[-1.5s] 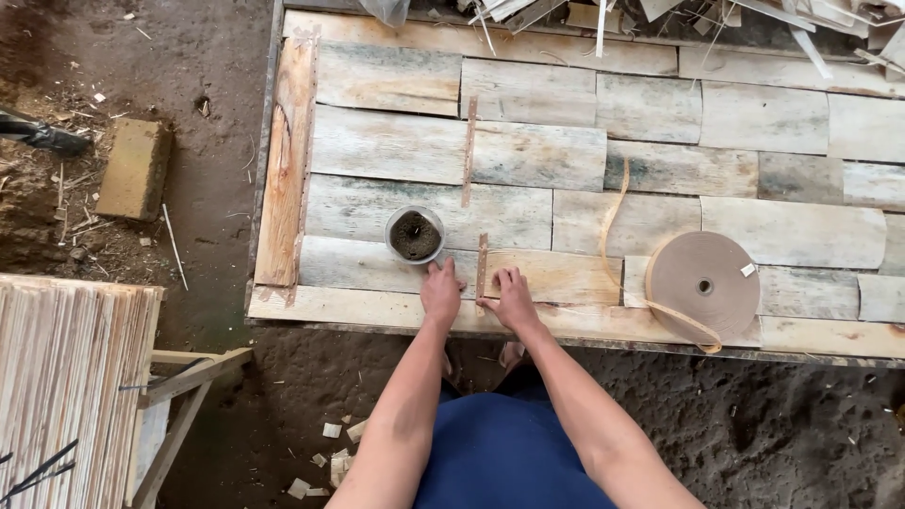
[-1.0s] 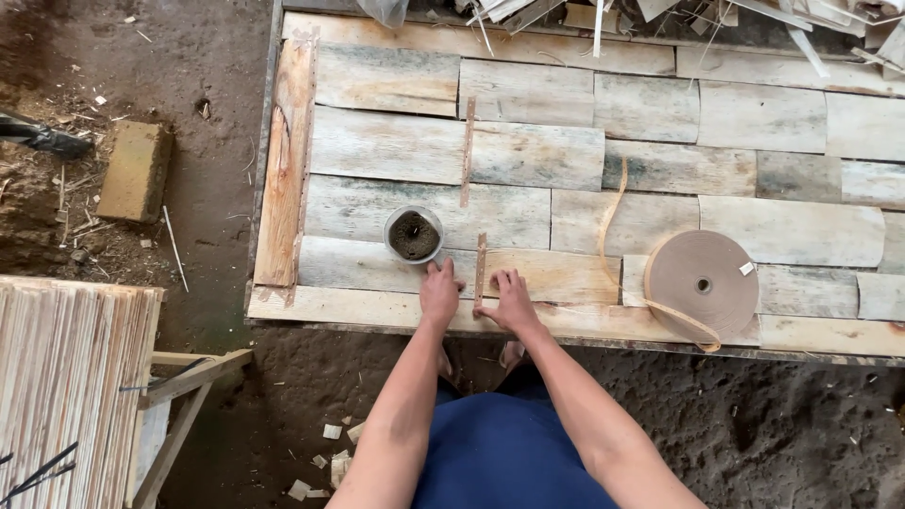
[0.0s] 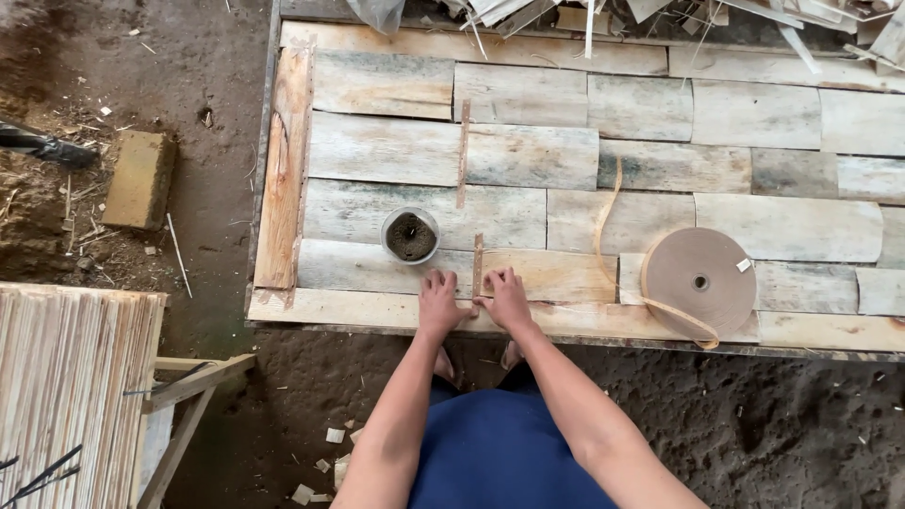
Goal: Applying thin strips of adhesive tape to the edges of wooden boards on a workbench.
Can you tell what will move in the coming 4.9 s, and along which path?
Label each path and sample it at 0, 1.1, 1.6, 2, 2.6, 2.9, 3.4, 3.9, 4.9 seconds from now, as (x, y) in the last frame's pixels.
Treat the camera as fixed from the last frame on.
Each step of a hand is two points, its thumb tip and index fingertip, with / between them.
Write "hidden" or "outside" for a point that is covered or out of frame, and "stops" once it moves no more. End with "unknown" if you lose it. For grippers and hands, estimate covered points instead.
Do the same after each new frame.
left hand: (475, 314)/(453, 286) (475, 310)/(453, 282) (472, 302)/(458, 288) (470, 324)/(474, 309) (472, 328)/(480, 304) (473, 326)/(480, 303) (481, 319)/(484, 303) (476, 317)/(484, 296) (472, 291)/(464, 286)
right hand: (473, 302)/(486, 286) (474, 304)/(483, 289) (485, 305)/(481, 296) (500, 318)/(479, 305) (500, 311)/(477, 297) (499, 292)/(475, 283) (506, 276)/(478, 262) (502, 264)/(479, 249) (600, 211)/(615, 216)

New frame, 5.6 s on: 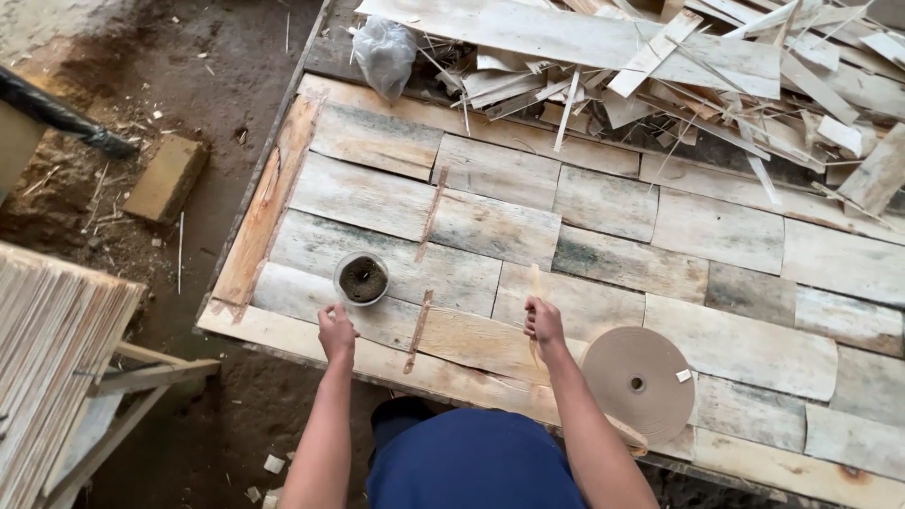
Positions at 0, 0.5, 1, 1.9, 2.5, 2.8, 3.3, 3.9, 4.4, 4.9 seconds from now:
short strip of brown paper tape: (536, 300) (684, 238) (587, 118) (346, 241) (331, 229) (328, 226) stops
long loose tail of the brown tape roll: (617, 423) hidden hidden (440, 305) stops
left hand: (341, 305)/(337, 308) (335, 284)/(339, 280) (335, 268)/(338, 261) (341, 238)/(340, 209) (327, 223)/(310, 196) (319, 217)/(299, 193) (309, 212)/(284, 191) (306, 213)/(278, 197) stops
right hand: (525, 303)/(526, 309) (647, 236)/(647, 268) (451, 123)/(451, 130) (342, 243)/(341, 246) (337, 252)/(336, 255) (348, 257)/(348, 255) (353, 256)/(354, 254) (360, 254)/(363, 251) stops

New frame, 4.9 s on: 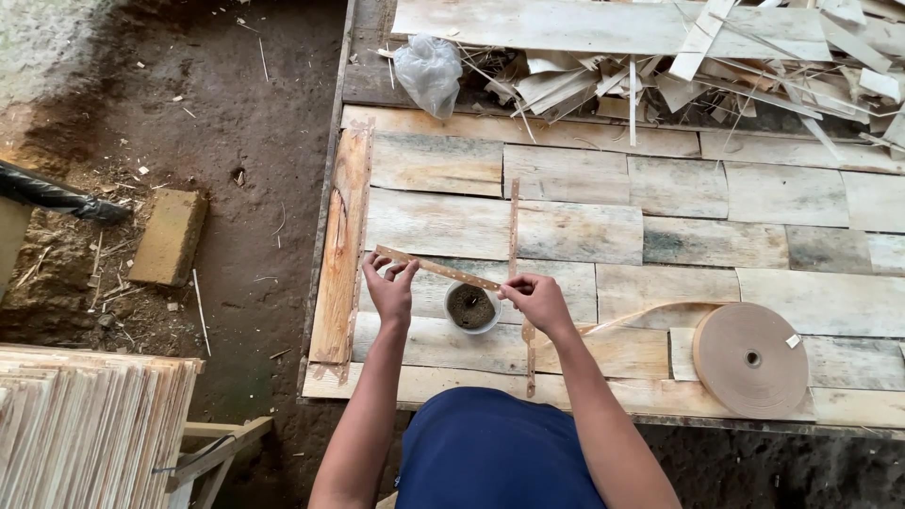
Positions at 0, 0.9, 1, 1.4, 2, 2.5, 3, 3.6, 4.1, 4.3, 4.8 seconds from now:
short strip of brown paper tape: (440, 270) (429, 283) (427, 286) (452, 306) (441, 295) (434, 290) (423, 284) (441, 285) (463, 283) (464, 279) (446, 293)
long loose tail of the brown tape roll: (605, 325) (609, 326) (609, 325) (610, 324) (612, 324) (597, 295) (574, 296) (559, 274) stops
left hand: (418, 262)/(378, 251) (397, 272)/(358, 265) (394, 276)/(354, 271) (450, 279)/(456, 274) (474, 311)/(477, 311) (468, 302)/(471, 306) (456, 278)/(458, 259) (467, 292)/(471, 244) (460, 295)/(473, 257) (449, 292)/(457, 257) (411, 280)/(423, 258)
right hand: (501, 291)/(499, 288) (490, 309)/(492, 306) (488, 308)/(489, 306) (481, 315)/(481, 311) (478, 311)/(481, 307) (473, 314)/(475, 309) (594, 246)/(615, 246) (496, 270)/(496, 261) (475, 278)/(473, 275) (486, 274)/(485, 266) (481, 307)/(478, 305)

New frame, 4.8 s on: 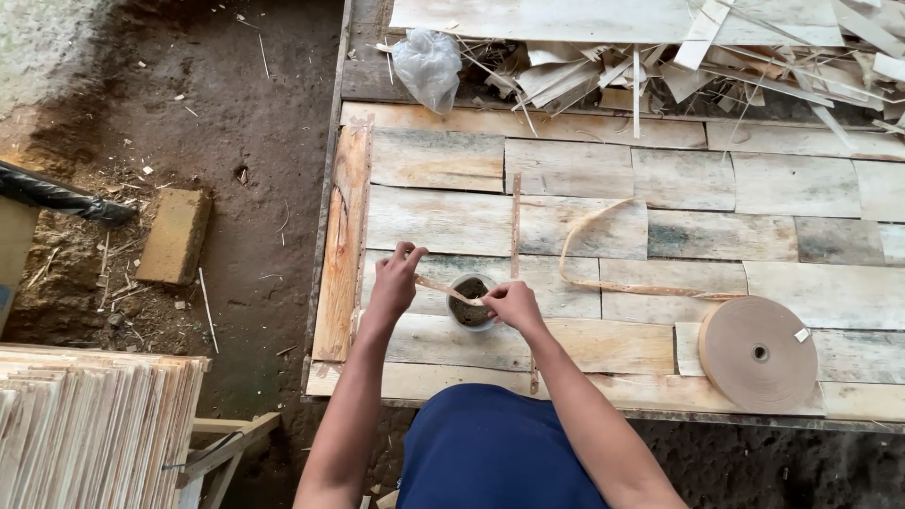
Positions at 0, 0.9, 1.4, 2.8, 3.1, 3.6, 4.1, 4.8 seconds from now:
short strip of brown paper tape: (450, 290) (427, 304) (425, 304) (438, 296) (450, 299) (481, 307) (523, 302) (608, 281)
left hand: (414, 277)/(426, 255) (477, 336)/(477, 300) (478, 341)/(479, 300) (494, 344)/(478, 299) (495, 341)/(478, 300) (496, 341)/(481, 299) (498, 340)/(481, 300) (523, 304)/(526, 287)
right hand: (484, 303)/(482, 301) (488, 304)/(482, 311) (488, 306)/(481, 319) (491, 309)/(491, 315) (502, 311)/(502, 314) (530, 311)/(529, 312) (571, 298)/(568, 298) (647, 269)/(646, 274)

